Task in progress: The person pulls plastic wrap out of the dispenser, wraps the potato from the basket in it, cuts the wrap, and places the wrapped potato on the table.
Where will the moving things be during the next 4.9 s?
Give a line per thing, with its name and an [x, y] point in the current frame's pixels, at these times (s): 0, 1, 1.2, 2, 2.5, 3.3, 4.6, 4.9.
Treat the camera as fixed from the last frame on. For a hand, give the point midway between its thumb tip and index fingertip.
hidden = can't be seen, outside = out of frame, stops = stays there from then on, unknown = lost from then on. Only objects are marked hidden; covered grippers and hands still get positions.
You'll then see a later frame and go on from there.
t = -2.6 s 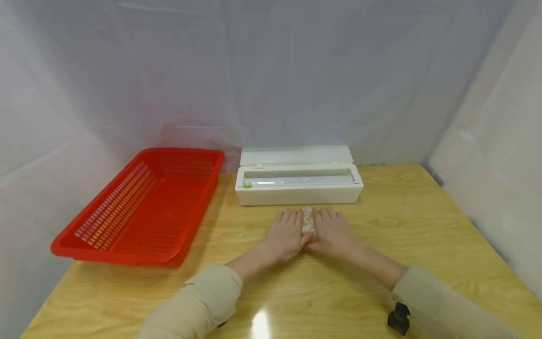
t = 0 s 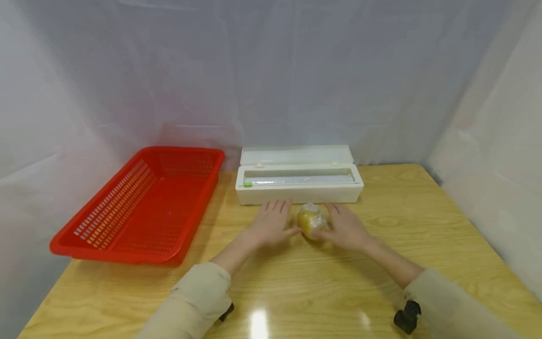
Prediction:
plastic-wrapped yellow potato: [311, 220] [312, 223] [312, 223] [310, 227] [303, 235] [305, 233] [307, 242] [308, 241]
left hand: [289, 212] [300, 214] [300, 213] [297, 220] [289, 228] [292, 227] [296, 233] [297, 229]
right hand: [307, 214] [303, 223] [305, 222] [302, 229] [295, 233] [298, 232] [300, 238] [303, 240]

